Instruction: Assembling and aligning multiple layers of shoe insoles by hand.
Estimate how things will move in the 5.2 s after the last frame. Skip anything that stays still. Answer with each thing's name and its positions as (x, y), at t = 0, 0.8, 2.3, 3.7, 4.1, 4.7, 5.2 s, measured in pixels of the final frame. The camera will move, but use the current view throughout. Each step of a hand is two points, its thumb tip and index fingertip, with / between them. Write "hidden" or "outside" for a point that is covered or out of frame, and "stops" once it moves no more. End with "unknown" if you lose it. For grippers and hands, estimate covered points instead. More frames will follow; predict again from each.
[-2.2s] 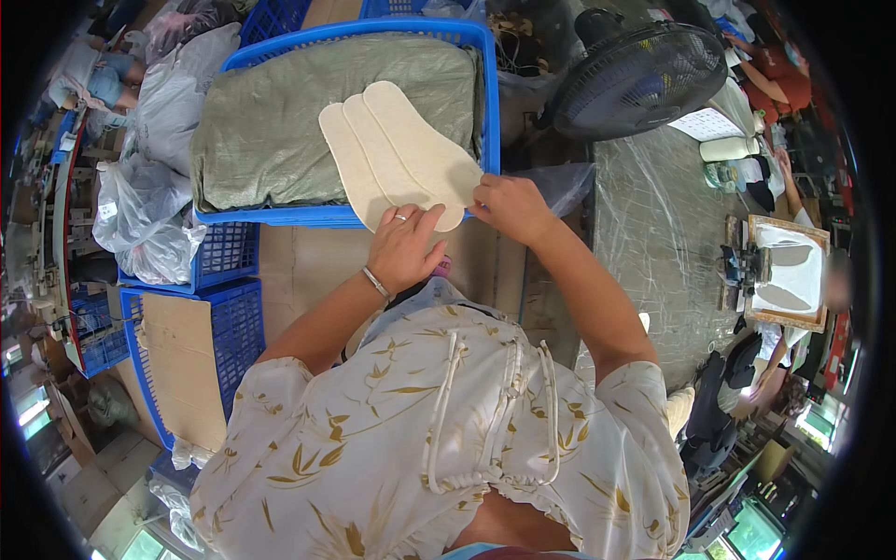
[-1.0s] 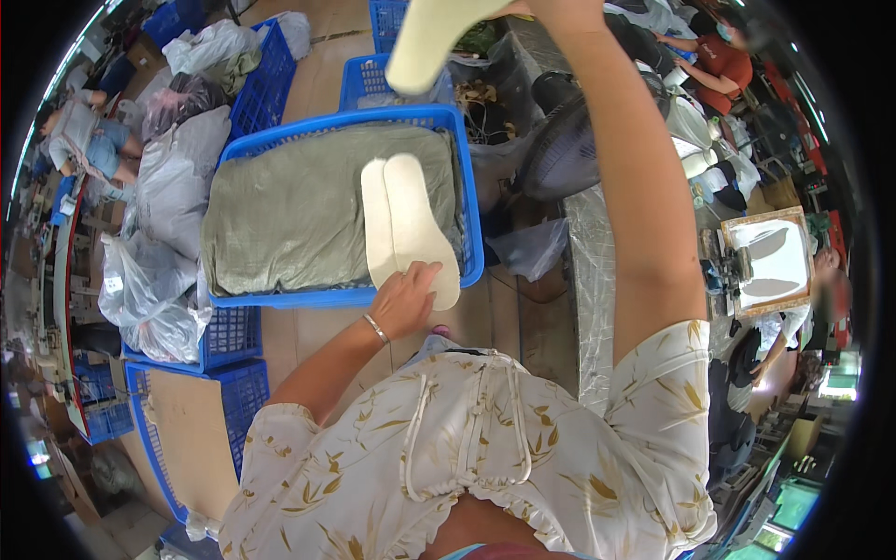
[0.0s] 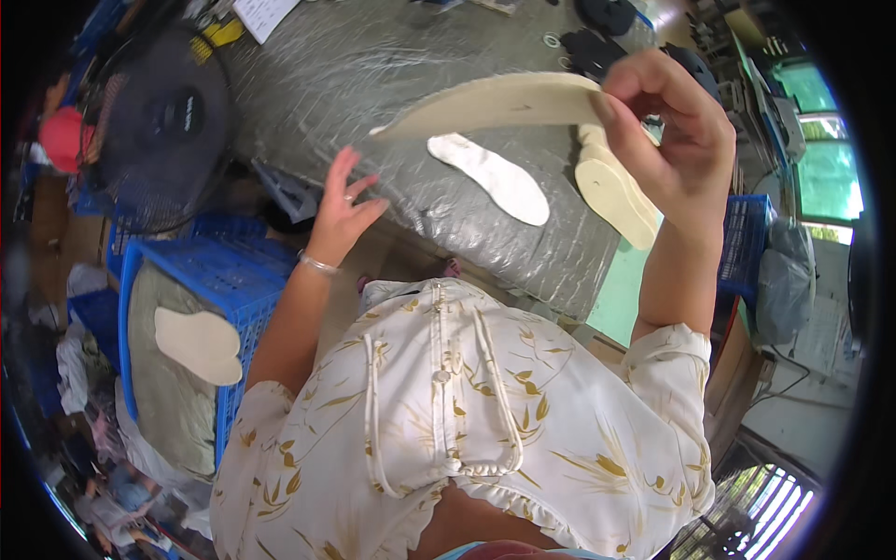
beige foam insole: (497, 102) (540, 183) (496, 188) (488, 194) (482, 199) (511, 164) (508, 169)
left hand: (381, 205)/(349, 150) (441, 164)/(441, 157) (428, 156)/(426, 160) (411, 153)/(406, 159) (402, 153)/(398, 159) (525, 210)/(537, 183) (523, 207)/(536, 184)
right hand: (597, 103)/(612, 102) (614, 240)/(638, 227) (568, 231)/(569, 240) (551, 237)/(549, 239) (541, 239)/(540, 242) (550, 207)/(545, 213) (551, 224)/(545, 222)

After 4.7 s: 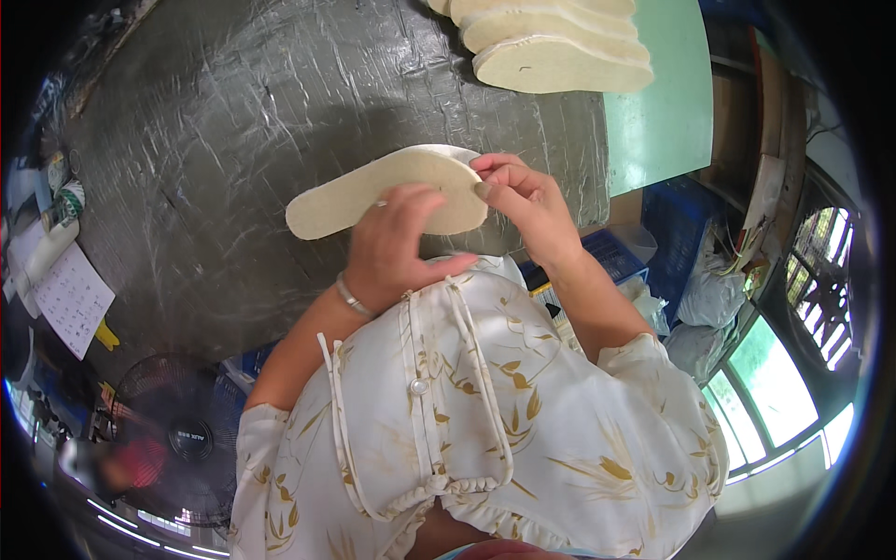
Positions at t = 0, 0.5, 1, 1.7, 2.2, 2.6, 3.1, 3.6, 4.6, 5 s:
beige foam insole: (385, 188) (388, 185) (398, 192) (304, 220) (271, 258) (256, 298) (273, 309) (269, 327) (267, 316) (267, 316)
white fleece insole: (437, 148) (437, 148) (437, 148) (367, 179) (325, 249) (333, 238) (340, 238) (324, 249) (300, 272) (298, 272)
left hand: (455, 233)/(438, 202) (448, 227)/(438, 195) (397, 211)/(383, 196) (287, 230)/(269, 214) (266, 281)/(243, 272) (269, 299)/(245, 292) (288, 315)/(268, 309) (274, 355)/(265, 323) (236, 346)/(227, 326) (240, 348)/(235, 327)
right hand: (481, 191)/(480, 197) (498, 174)/(488, 169) (509, 199)/(501, 169) (457, 199)/(451, 190) (339, 301)/(331, 310) (302, 306)/(288, 318) (311, 306)/(301, 312) (305, 322)/(298, 328) (329, 325)/(337, 325) (324, 312)/(334, 314)

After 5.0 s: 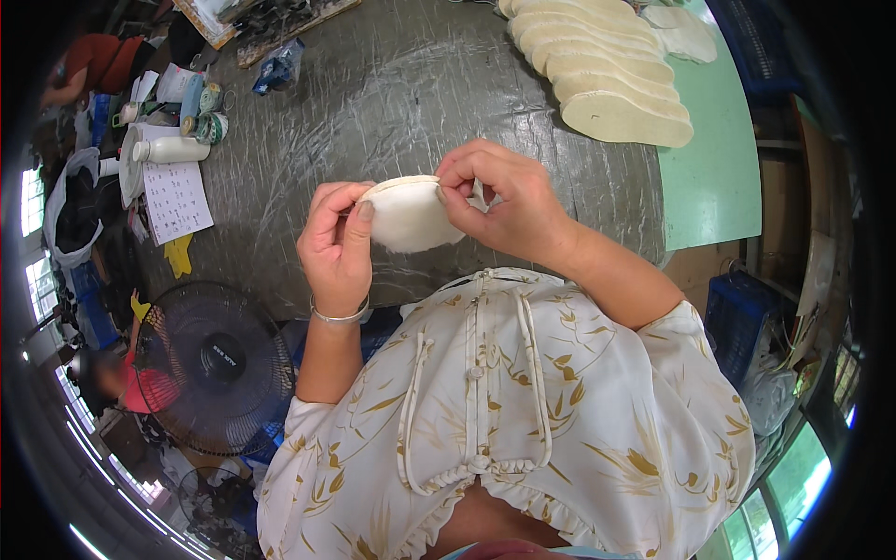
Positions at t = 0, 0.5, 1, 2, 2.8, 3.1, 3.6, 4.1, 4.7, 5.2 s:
beige foam insole: (403, 181) (411, 188) (411, 184) (400, 190) (374, 167) (383, 180) (392, 185) (395, 182) (400, 190) (397, 191)
white fleece insole: (410, 217) (412, 218) (409, 215) (408, 211) (375, 196) (390, 207) (394, 219) (394, 218) (406, 218) (401, 213)
left hand: (367, 203)/(370, 190) (382, 208)/(378, 193) (370, 207)/(363, 191) (339, 222)/(338, 201) (318, 209)/(311, 192) (335, 215)/(331, 203) (331, 208)/(329, 196) (338, 217)/(335, 204) (340, 235)/(335, 220) (352, 219)/(343, 207)
right hand: (444, 191)/(452, 188) (453, 200)/(455, 156) (459, 199)/(463, 191) (477, 194)/(470, 176) (465, 178)/(451, 131) (447, 192)/(439, 169) (456, 205)/(454, 195) (455, 201)/(454, 191) (462, 187)/(466, 182) (456, 202)/(445, 190)

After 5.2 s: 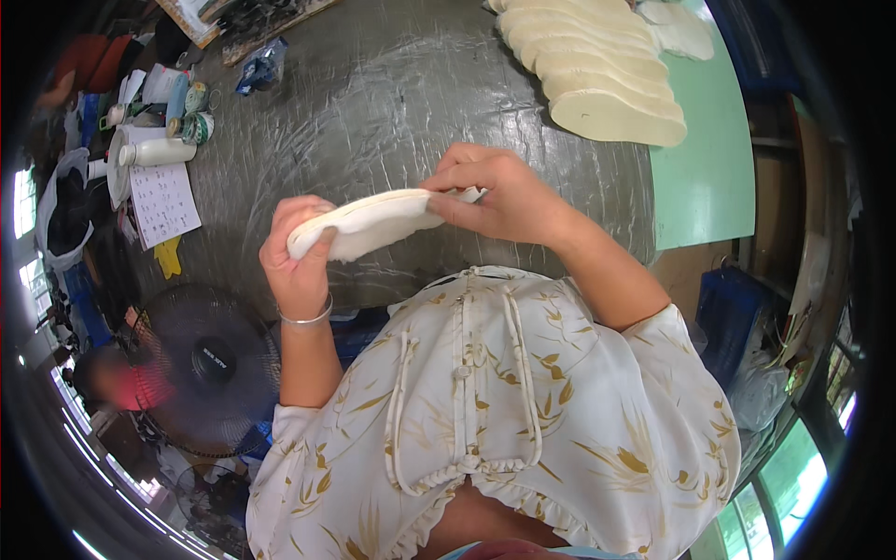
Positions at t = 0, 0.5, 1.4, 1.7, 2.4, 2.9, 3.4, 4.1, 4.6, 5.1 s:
beige foam insole: (378, 197) (457, 132) (409, 140) (321, 231) (421, 191) (330, 213) (407, 214) (407, 202) (394, 208) (381, 214)
white fleece insole: (381, 221) (479, 125) (428, 161) (327, 240) (433, 207) (333, 224) (419, 223) (412, 212) (385, 177) (397, 187)
left hand: (333, 228)/(323, 215) (364, 177)/(362, 115) (409, 157)/(408, 135) (430, 189)/(421, 158) (421, 214)/(417, 191) (436, 221)/(430, 195) (417, 227)/(395, 189) (408, 212)/(403, 201) (257, 194)/(288, 145) (337, 161)/(398, 132)
right hand: (438, 208)/(427, 195) (495, 107)/(465, 100) (488, 142)/(470, 107) (450, 166)/(436, 153) (492, 169)/(485, 164) (455, 204)/(442, 188) (462, 206)/(448, 196) (458, 211)/(444, 175) (444, 195)/(433, 189) (448, 185)/(435, 155)

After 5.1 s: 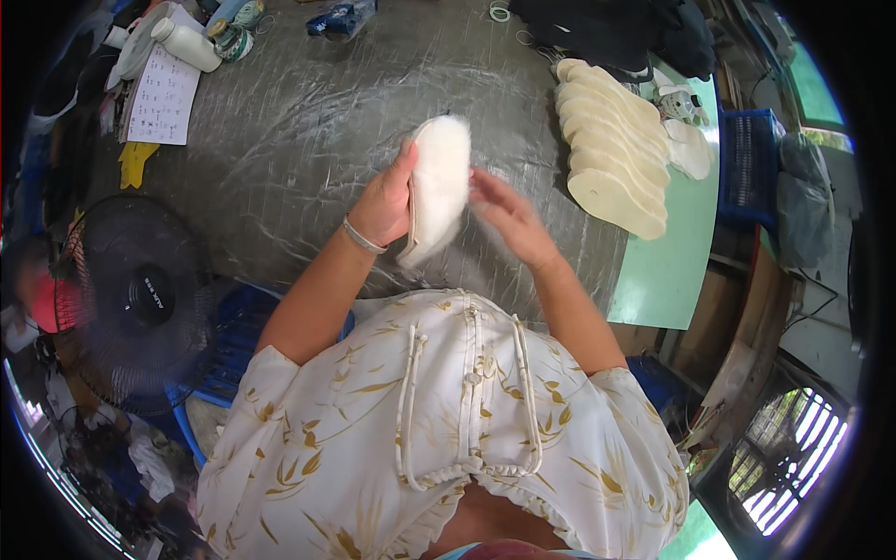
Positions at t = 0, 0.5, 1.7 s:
beige foam insole: (412, 207) (429, 201) (437, 205)
white fleece insole: (438, 189) (447, 199) (449, 205)
left hand: (401, 139)/(456, 141) (428, 153)/(473, 160) (460, 127)/(467, 152)
right hand: (475, 206)/(468, 175) (480, 160)/(475, 139) (470, 152)/(466, 142)

